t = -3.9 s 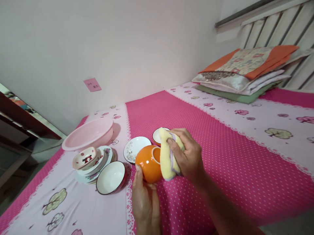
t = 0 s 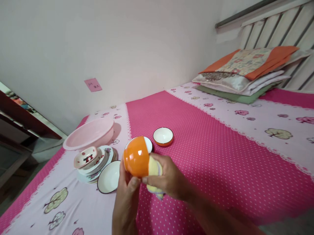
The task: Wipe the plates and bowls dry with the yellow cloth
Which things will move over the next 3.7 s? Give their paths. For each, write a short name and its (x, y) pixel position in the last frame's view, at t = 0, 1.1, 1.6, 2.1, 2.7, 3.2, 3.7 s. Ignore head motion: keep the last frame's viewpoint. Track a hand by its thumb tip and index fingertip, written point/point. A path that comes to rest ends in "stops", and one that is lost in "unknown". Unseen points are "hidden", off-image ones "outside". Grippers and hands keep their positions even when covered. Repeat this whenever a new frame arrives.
orange bowl with white inside: (137, 157) (137, 156) (134, 161) (132, 164) (137, 171) (148, 169) (171, 174)
yellow cloth: (156, 175) (147, 171) (148, 163) (145, 166) (173, 145) (172, 153) (190, 171)
left hand: (134, 172)/(128, 153) (130, 167)/(134, 154) (117, 166)/(130, 158) (115, 169)/(123, 160) (125, 170)/(138, 159) (130, 167)/(141, 156) (155, 166)/(159, 163)
right hand: (140, 182)/(138, 171) (142, 181)/(136, 175) (139, 179)/(133, 179) (140, 183)/(132, 183) (173, 139)/(175, 136) (167, 149)/(168, 144) (181, 159)/(175, 155)

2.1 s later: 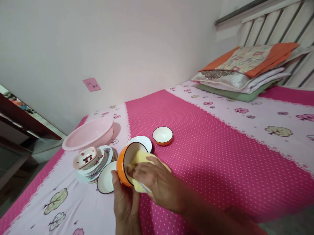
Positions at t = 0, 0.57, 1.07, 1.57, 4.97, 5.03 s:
orange bowl with white inside: (131, 164) (136, 170) (148, 169) (170, 173) (163, 132) (161, 133)
yellow cloth: (144, 166) (172, 144) (171, 152) (190, 170) hidden (190, 140)
left hand: (114, 169)/(122, 160) (124, 170)/(137, 158) (129, 167)/(140, 155) (155, 165)/(158, 163) (153, 128)/(150, 130) (151, 127)/(149, 130)
right hand: (139, 183)/(131, 183) (172, 139)/(174, 135) (166, 148)/(167, 143) (181, 158)/(174, 154) unknown

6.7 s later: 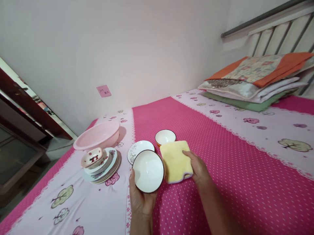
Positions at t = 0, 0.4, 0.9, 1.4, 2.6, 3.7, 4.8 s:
yellow cloth: (176, 161) (172, 169) (179, 159) (148, 163) (163, 195) (154, 210) (146, 174)
red floral bowl with white inside: (148, 171) (142, 169) (142, 169) (137, 171) (143, 174) (133, 181) (131, 166)
left hand: (136, 169)/(136, 162) (126, 172)/(133, 161) (122, 173)/(131, 161) (133, 171)/(136, 158) (141, 183)/(142, 162) (128, 184)/(138, 170) (127, 171)/(133, 159)
right hand: (181, 152)/(180, 152) (172, 157)/(173, 154) (181, 150)/(186, 144) (149, 164)/(145, 160) (145, 176)/(141, 170) (141, 188)/(134, 181) (136, 185)/(136, 179)

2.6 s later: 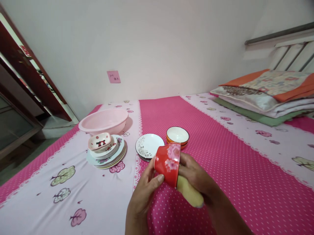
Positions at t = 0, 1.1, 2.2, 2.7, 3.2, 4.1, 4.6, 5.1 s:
yellow cloth: (188, 190) (181, 205) (166, 166) (157, 178) (167, 177) (155, 177) (157, 180) (177, 169)
red floral bowl with white inside: (168, 164) (159, 171) (152, 154) (147, 163) (148, 164) (144, 163) (143, 164) (156, 163)
left hand: (162, 174)/(159, 153) (149, 172)/(156, 160) (145, 160)/(148, 149) (135, 159)/(139, 154) (135, 163)/(137, 151) (132, 159)/(137, 150) (127, 158)/(135, 151) (143, 157)/(147, 149)
right hand: (166, 167)/(160, 161) (164, 180)/(155, 171) (154, 175)/(154, 169) (155, 193)/(151, 184) (152, 194)/(151, 179) (148, 194)/(145, 184) (149, 198)/(142, 182) (166, 177)/(160, 166)

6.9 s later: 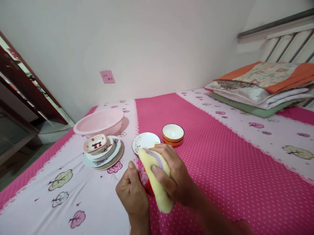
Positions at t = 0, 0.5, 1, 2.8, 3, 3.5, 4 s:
yellow cloth: (157, 176) (171, 175) (184, 173) (182, 156) (162, 163) (155, 167) (150, 171)
red floral bowl with white inside: (146, 180) (152, 178) (159, 176) (156, 164) (146, 167) (163, 159) (142, 180)

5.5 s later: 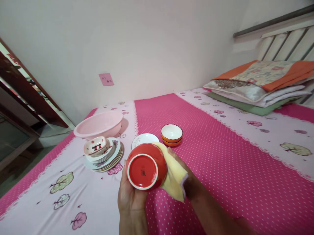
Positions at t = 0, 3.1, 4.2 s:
yellow cloth: (173, 172) (269, 137) (257, 138)
red floral bowl with white inside: (146, 166) (167, 127) (168, 130)
left hand: (129, 163)/(133, 150) (160, 124)/(156, 124) (159, 127)/(154, 125)
right hand: (172, 149)/(159, 149) (303, 116)/(296, 108) (286, 119)/(275, 112)

